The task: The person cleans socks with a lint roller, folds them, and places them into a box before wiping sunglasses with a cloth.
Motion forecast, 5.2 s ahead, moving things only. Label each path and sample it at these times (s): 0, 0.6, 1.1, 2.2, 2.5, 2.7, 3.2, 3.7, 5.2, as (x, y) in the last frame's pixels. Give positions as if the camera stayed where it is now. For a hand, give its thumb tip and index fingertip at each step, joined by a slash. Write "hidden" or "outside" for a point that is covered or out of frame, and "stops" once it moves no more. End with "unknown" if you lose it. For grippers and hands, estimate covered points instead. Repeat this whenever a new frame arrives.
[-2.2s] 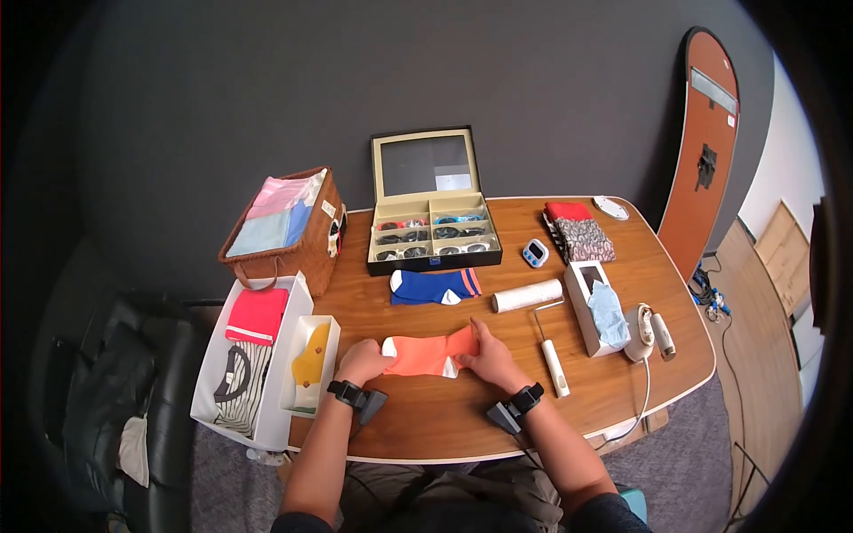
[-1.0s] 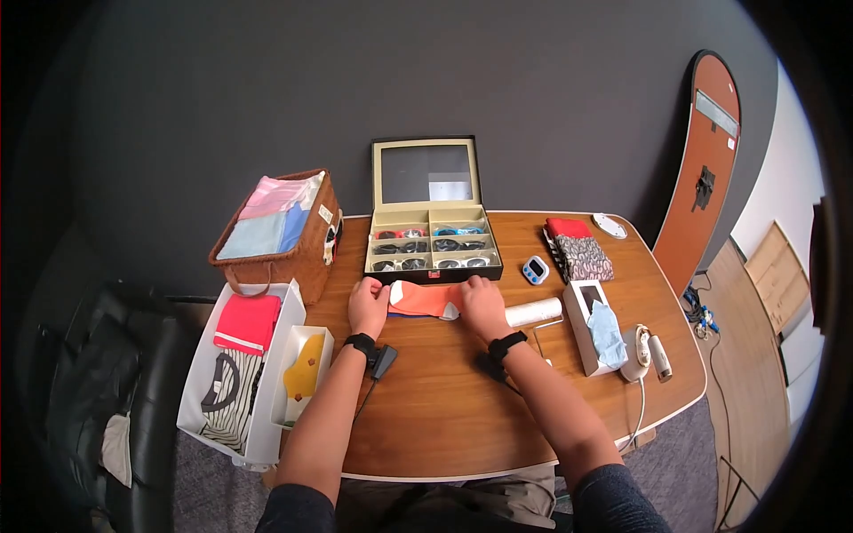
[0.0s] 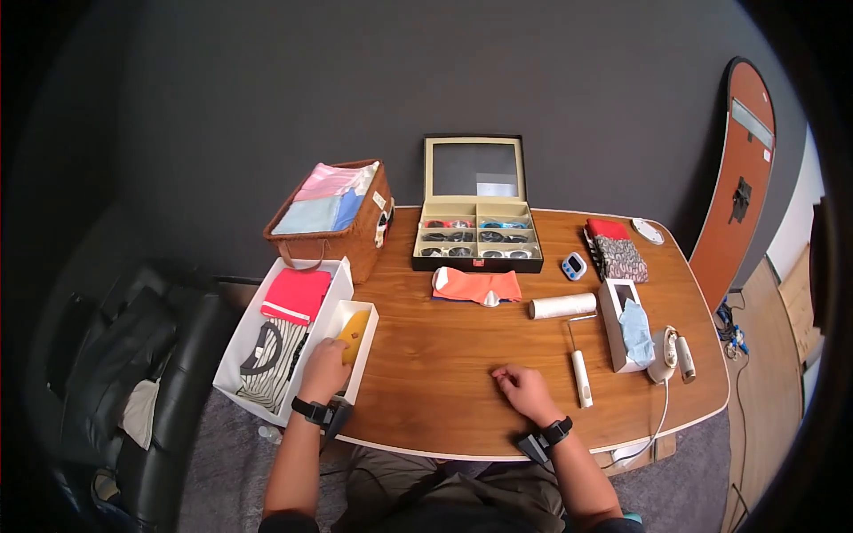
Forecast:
yellow sock with white and green cuff: (350, 338) (352, 332) (413, 324) (492, 368) (487, 367) (501, 375) (494, 371) (483, 362) (484, 368)
white lint roller: (564, 310) (564, 310) (564, 310) (566, 310) (545, 312) (496, 357) (484, 361) (505, 374) (530, 389)
left hand: (344, 363)/(343, 351) (350, 358)/(350, 356) (400, 324)/(398, 316) (442, 386)/(441, 359) (437, 381)/(437, 358) (437, 382)/(436, 358) (445, 378)/(448, 356) (448, 382)/(452, 364) (445, 381)/(449, 366)
right hand: (500, 379)/(498, 374) (505, 378)/(501, 374) (506, 376)/(503, 372) (584, 377)/(598, 372) (586, 386)/(595, 372) (572, 395)/(576, 381) (567, 367)/(569, 350) (567, 387)/(562, 386) (649, 395)/(638, 407)

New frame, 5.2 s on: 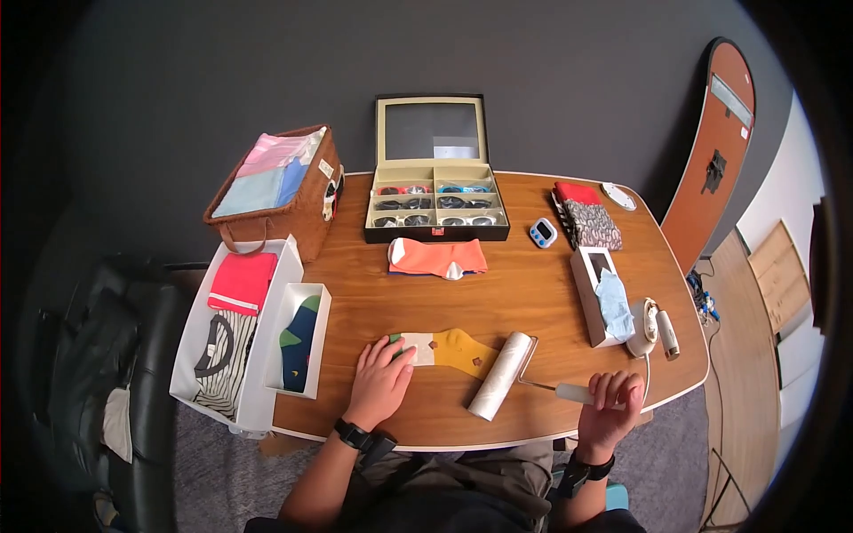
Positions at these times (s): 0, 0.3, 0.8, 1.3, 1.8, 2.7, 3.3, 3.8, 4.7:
yellow sock with white and green cuff: (452, 350) (445, 345) (443, 345) (443, 344) (449, 348) (468, 356) (448, 347) stops
white lint roller: (505, 377) (467, 359) (462, 356) (461, 356) (488, 369) (451, 351) (473, 360) (501, 371) (493, 368)
right hand: (639, 385)/(627, 396) (590, 376)/(584, 391) (549, 408)/(546, 391) (505, 387)/(514, 383) (553, 412)/(554, 399) (533, 387)/(533, 376) (554, 395)/(555, 385) (580, 405)/(580, 394) (570, 400)/(571, 395)

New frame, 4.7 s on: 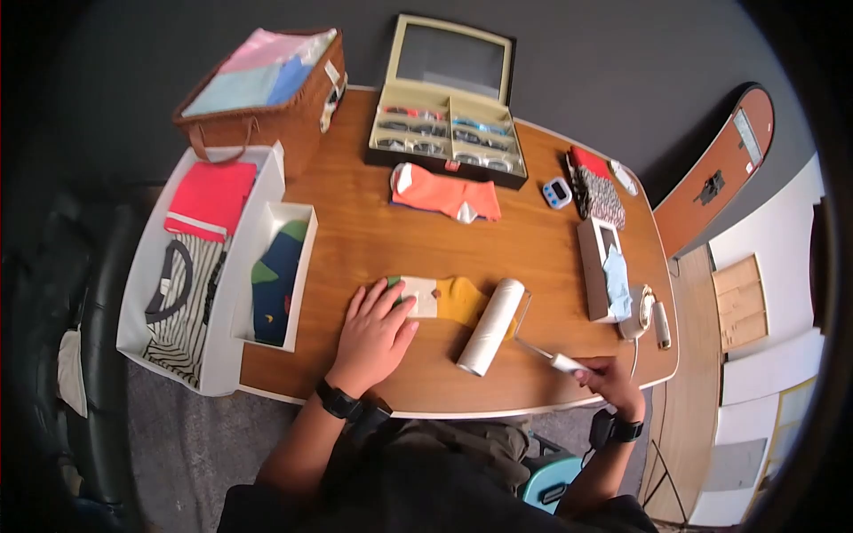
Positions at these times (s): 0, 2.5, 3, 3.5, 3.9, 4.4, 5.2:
yellow sock with white and green cuff: (454, 298) (455, 299) (475, 311) (455, 299) stops
white lint roller: (496, 328) (476, 315) (458, 302) (479, 317) (503, 332) (509, 337) (489, 323)
right hand: (575, 375)/(572, 368) (561, 366)/(557, 359) (547, 358)/(544, 349) (565, 364)/(560, 357) (581, 371)/(575, 367) (585, 377)/(581, 370) (597, 339)/(601, 323)

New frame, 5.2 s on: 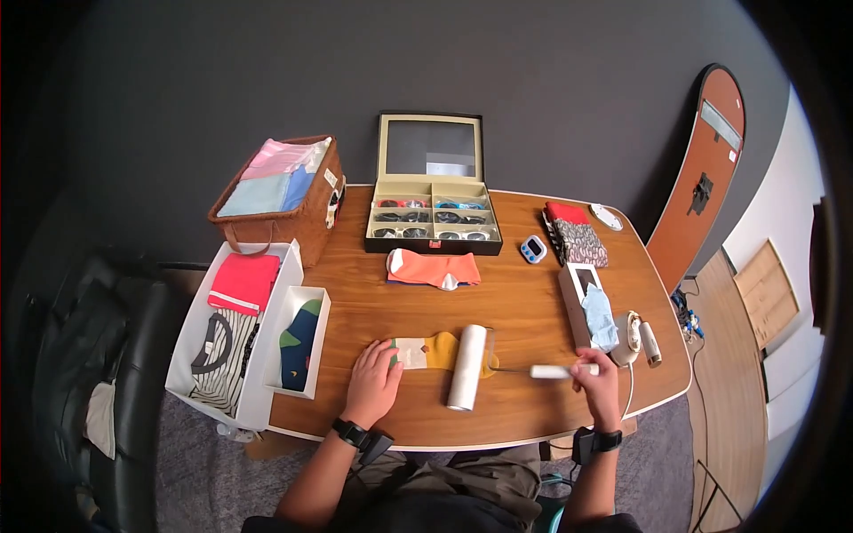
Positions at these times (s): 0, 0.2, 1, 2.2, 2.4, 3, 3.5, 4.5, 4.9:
yellow sock with white and green cuff: (440, 352) (422, 356) (435, 351) (435, 349) (442, 348) (423, 355) (420, 355) (434, 348) (435, 348)
white lint roller: (472, 368) (446, 363) (404, 361) (404, 362) (425, 359) (445, 355) (440, 356) (412, 361) (408, 362)
left hand: (399, 365)/(396, 351) (396, 362)/(389, 345) (366, 353)/(368, 341) (370, 353)/(381, 351) (370, 352)/(379, 353) (371, 351)/(381, 356) (369, 351)/(380, 357) (364, 353)/(371, 351) (364, 352)/(369, 347)
right hand: (572, 367)/(576, 353) (555, 345)/(555, 332) (486, 330)/(483, 326) (483, 325)/(481, 324) (501, 320)/(496, 319) (510, 319)/(506, 318) (503, 317)/(499, 317) (484, 321)/(481, 321) (481, 324)/(479, 324)

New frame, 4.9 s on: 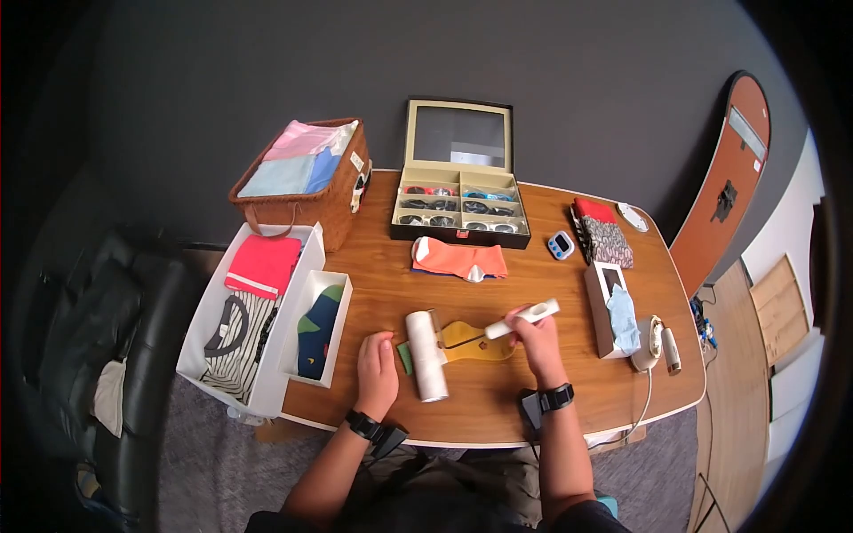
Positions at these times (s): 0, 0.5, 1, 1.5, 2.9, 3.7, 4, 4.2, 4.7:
white lint roller: (431, 354) (425, 357) (444, 354) (484, 353) (538, 368) (552, 299) stops
left hand: (385, 342)/(390, 337) (391, 342)/(398, 341) (400, 344)/(405, 351) (405, 346)/(411, 351) (404, 345)/(412, 353) (410, 350)/(410, 351) stops
right hand: (507, 319)/(506, 319) (512, 329)/(511, 325) (528, 326)/(526, 324) (566, 350)/(567, 349) (623, 366)/(622, 366) (572, 391)/(565, 364) (574, 387)/(564, 363) (534, 360)/(521, 339) (419, 391)/(418, 359)

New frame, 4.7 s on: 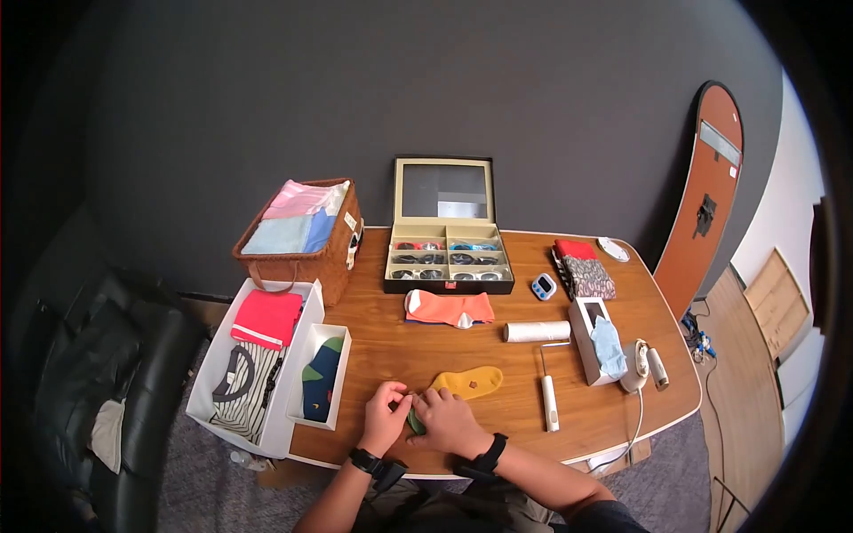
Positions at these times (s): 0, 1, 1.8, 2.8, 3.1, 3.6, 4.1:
yellow sock with white and green cuff: (453, 385) (488, 358) (485, 378) (453, 307) stops
left hand: (407, 397)/(404, 390) (469, 336)/(477, 332) (467, 376)/(471, 352) (423, 301)/(418, 290) (417, 299)/(412, 292) (415, 299)/(411, 291) (437, 316)/(433, 301)
right hand: (418, 429)/(415, 400) (480, 390)/(503, 347) (497, 360)/(488, 356) (488, 300)/(491, 282) (461, 316)/(460, 308) (460, 321)/(458, 319) (455, 315)/(472, 297)

